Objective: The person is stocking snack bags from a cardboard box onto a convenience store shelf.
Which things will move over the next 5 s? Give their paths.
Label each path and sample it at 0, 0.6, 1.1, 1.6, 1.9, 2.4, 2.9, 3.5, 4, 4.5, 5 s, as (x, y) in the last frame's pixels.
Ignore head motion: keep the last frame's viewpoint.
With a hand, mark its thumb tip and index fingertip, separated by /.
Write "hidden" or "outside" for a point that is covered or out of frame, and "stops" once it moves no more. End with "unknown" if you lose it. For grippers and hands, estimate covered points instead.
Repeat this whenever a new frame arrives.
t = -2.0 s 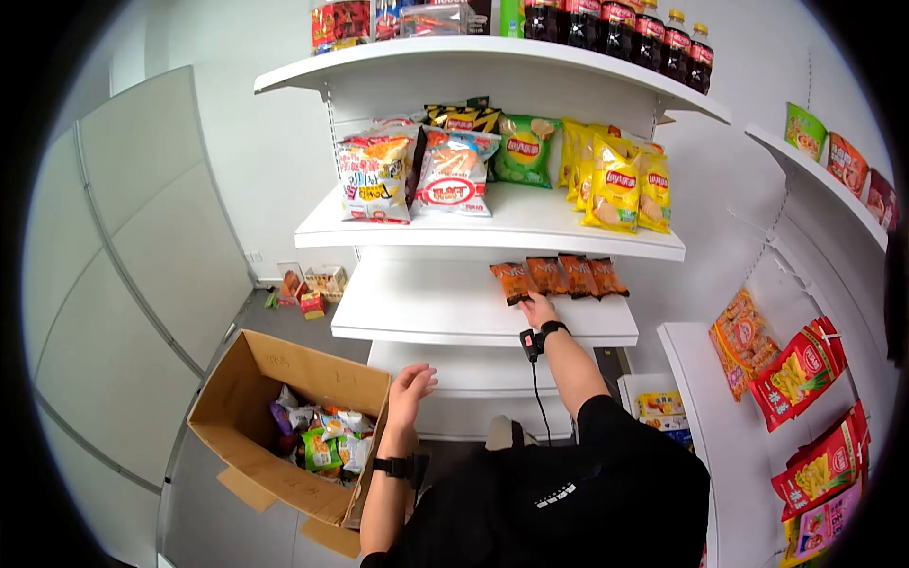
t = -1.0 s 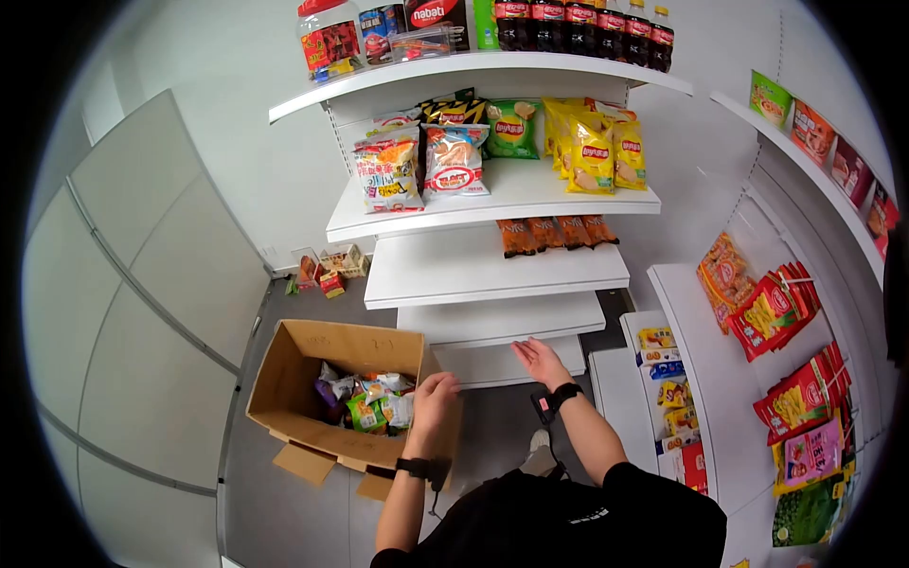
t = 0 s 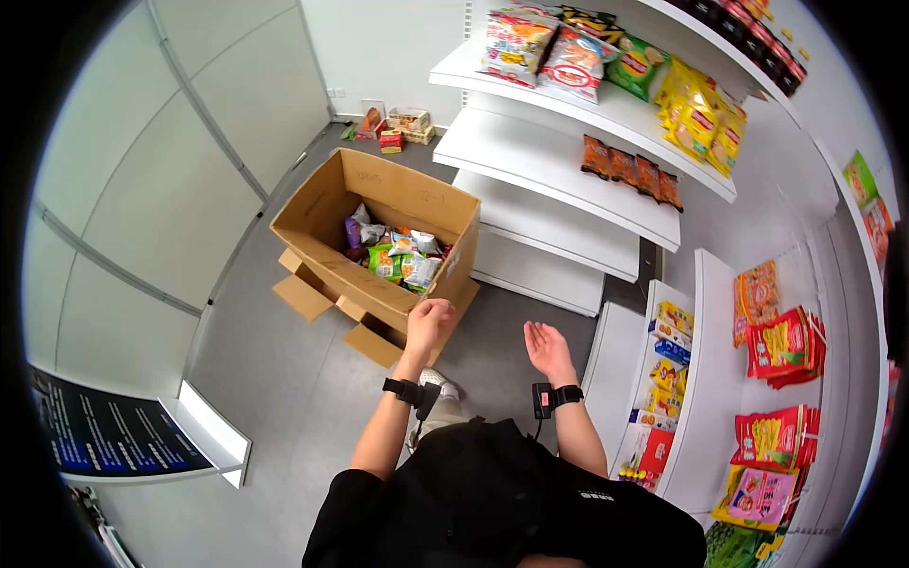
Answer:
orange snack bag: hidden hidden hidden hidden hidden hidden hidden hidden (379, 270) (373, 250) (352, 188)
left hand: (442, 302)/(447, 304) (354, 263)/(360, 262) (340, 256)/(345, 258) (332, 258)/(339, 261) (333, 259)/(340, 262) (334, 259)/(341, 262) (335, 260)/(342, 262) (336, 259)/(343, 260) (337, 260)/(345, 263) (337, 259)/(345, 260) (350, 235)/(354, 243)
right hand: (543, 324)/(537, 324) (445, 220)/(440, 224) (416, 208)/(418, 220) (417, 225)/(423, 236) (421, 230)/(421, 239) (421, 234)/(422, 241) (428, 237)/(427, 241) (415, 237)/(414, 240) (389, 267)/(399, 272) (384, 251)/(386, 253) (397, 184)/(387, 193)

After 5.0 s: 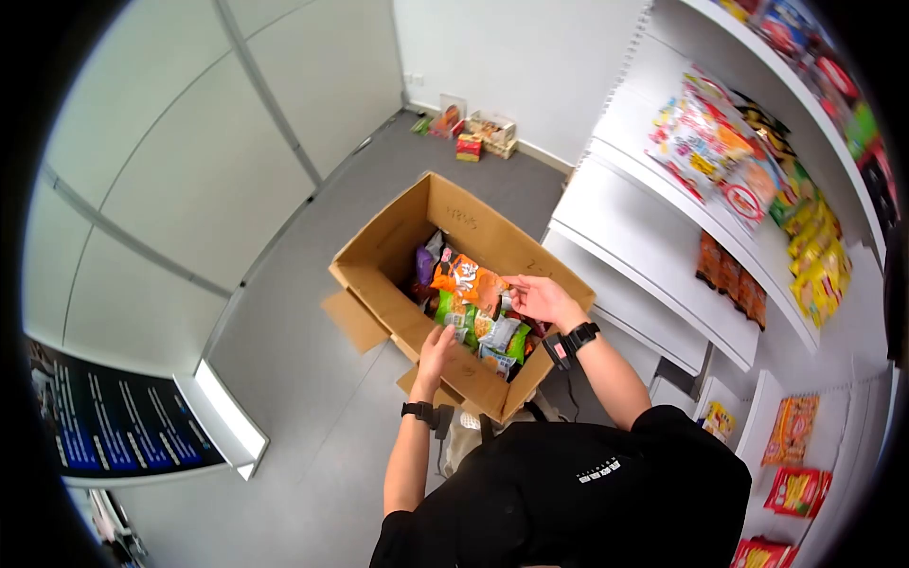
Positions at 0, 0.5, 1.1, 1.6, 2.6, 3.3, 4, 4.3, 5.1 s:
orange snack bag: (469, 281) (561, 321) (691, 367) (696, 325) (689, 240) stops
left hand: (450, 328)/(448, 327) (560, 322)/(557, 318) (702, 364)/(692, 359) (691, 348)/(677, 326) (660, 313)/(656, 300) (643, 422)/(643, 407) (519, 506)/(523, 492) (413, 485)/(422, 469) (405, 355)/(412, 348)
right hand: (521, 277)/(504, 281) (625, 347)/(611, 342) (708, 403)/(698, 399) (701, 352)/(697, 350) (699, 274)/(690, 271) (684, 407)/(676, 402) (637, 497)/(630, 492) (582, 458)/(573, 454) (550, 337)/(540, 336)

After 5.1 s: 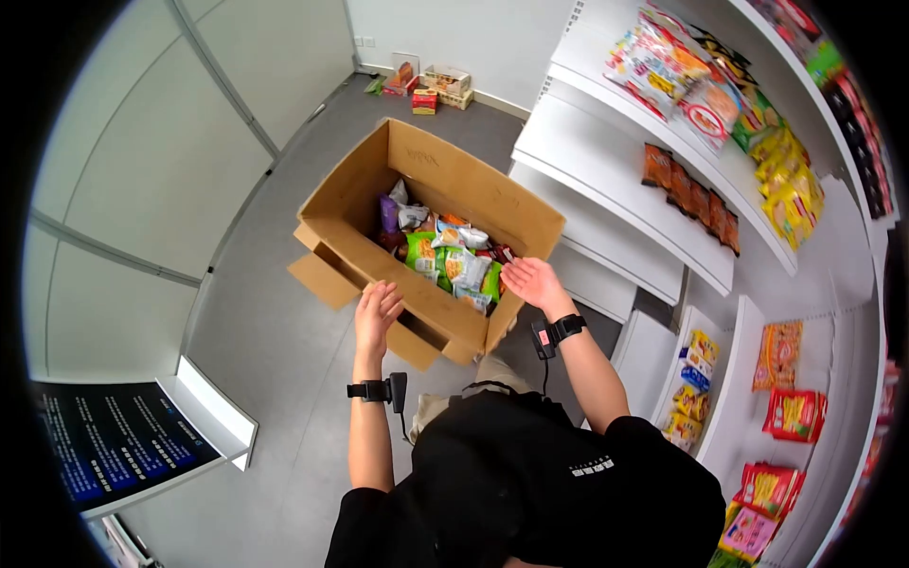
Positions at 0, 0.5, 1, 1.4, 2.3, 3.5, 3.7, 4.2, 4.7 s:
orange snack bag: hidden hidden hidden hidden (449, 234) (692, 439) (692, 439) (694, 415) (685, 351)
left hand: (379, 287)/(386, 282) (378, 249)/(381, 258) (369, 250)/(382, 261) (369, 253)/(383, 263) (378, 259)/(387, 266) (692, 427)/(693, 418) (702, 423)/(695, 417) (696, 389)/(691, 390) (685, 326)/(676, 330)
right hand: (525, 258)/(515, 259) (455, 191)/(451, 202) (424, 206)/(425, 213) (424, 218)/(426, 225) (471, 228)/(465, 233) (684, 456)/(675, 441) (688, 461)/(687, 443) (681, 429)/(667, 426) (702, 380)/(675, 373)

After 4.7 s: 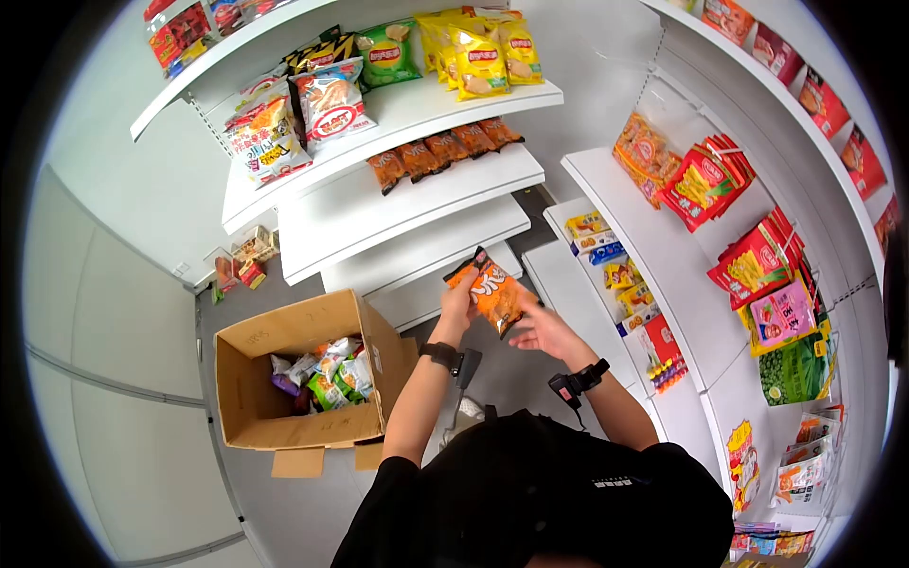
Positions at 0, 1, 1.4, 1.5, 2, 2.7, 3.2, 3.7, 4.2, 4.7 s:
orange snack bag: (491, 291) (418, 164) (404, 158) stops
left hand: (476, 271)/(480, 278) (368, 239)/(379, 247) (378, 228)/(388, 233) (377, 235)/(387, 239) (385, 257)/(397, 264) (404, 362)/(419, 365) (399, 456)/(413, 453) (316, 459)/(330, 453) (257, 439)/(267, 431) (253, 434)/(263, 430)
right hand: (528, 296)/(512, 311) (423, 175)/(415, 180) (410, 162)/(402, 168) (408, 162)/(401, 170) (421, 178)/(414, 199) (514, 301)/(494, 313) (519, 380)/(502, 393) (399, 377)/(389, 391) (294, 365)/(300, 375) (281, 357)/(293, 360)

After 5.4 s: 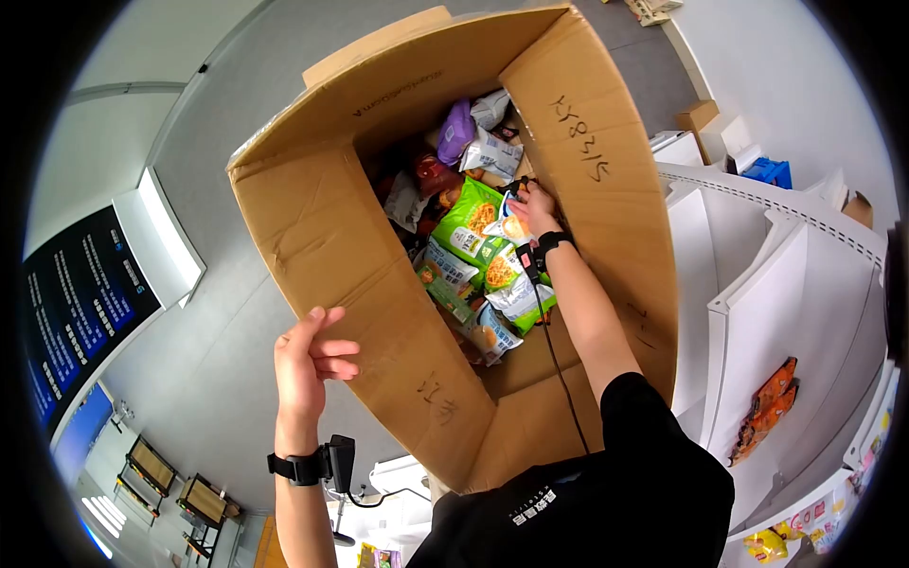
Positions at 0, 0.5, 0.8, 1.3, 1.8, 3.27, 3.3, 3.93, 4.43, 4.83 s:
orange snack bag: (520, 193) (519, 238) (549, 425) outside outside outside outside (625, 562) (707, 490) (759, 435)
left hand: (313, 312)/(340, 317) (322, 334)/(350, 328) (337, 354)/(364, 336) outside outside outside outside outside/(629, 564) outside/(633, 563) (656, 567)/(667, 553)
right hand: (529, 182)/(525, 184) (535, 256)/(520, 247) (606, 483)/(594, 487) outside outside outside outside outside (688, 514)/(689, 508) (746, 458)/(747, 446)

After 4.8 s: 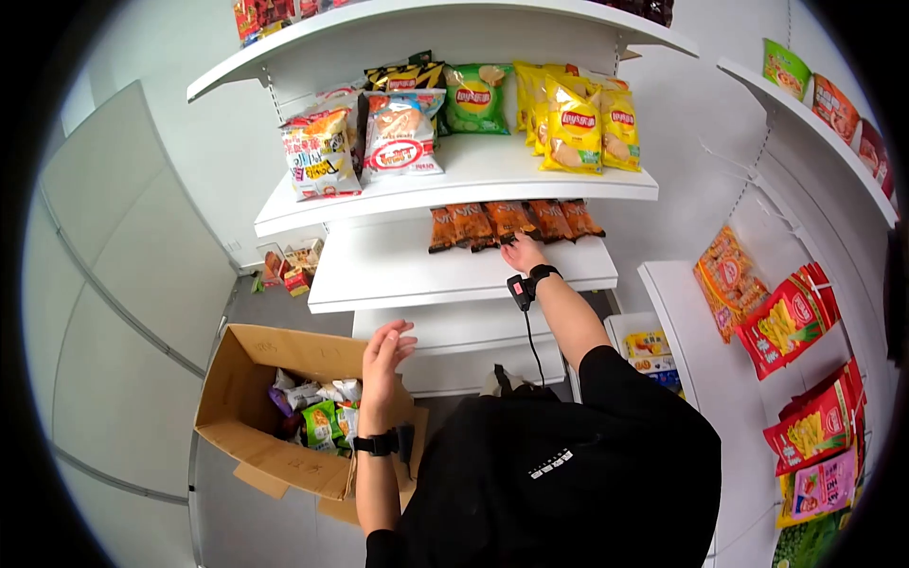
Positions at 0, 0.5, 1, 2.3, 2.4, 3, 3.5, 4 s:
left hand: (393, 334)/(403, 323) (373, 354)/(379, 344) (391, 396)/(405, 389) (328, 517)/(339, 511) (299, 507)/(310, 500) (239, 448)/(248, 446) (234, 438)/(246, 441) (236, 441)/(250, 443)
right hand: (515, 231)/(509, 234) (503, 222)/(501, 233) (550, 324)/(537, 336) (463, 427)/(452, 434) (419, 416)/(410, 423) (314, 366)/(316, 378) (319, 370)/(331, 380) (301, 400)/(309, 408)

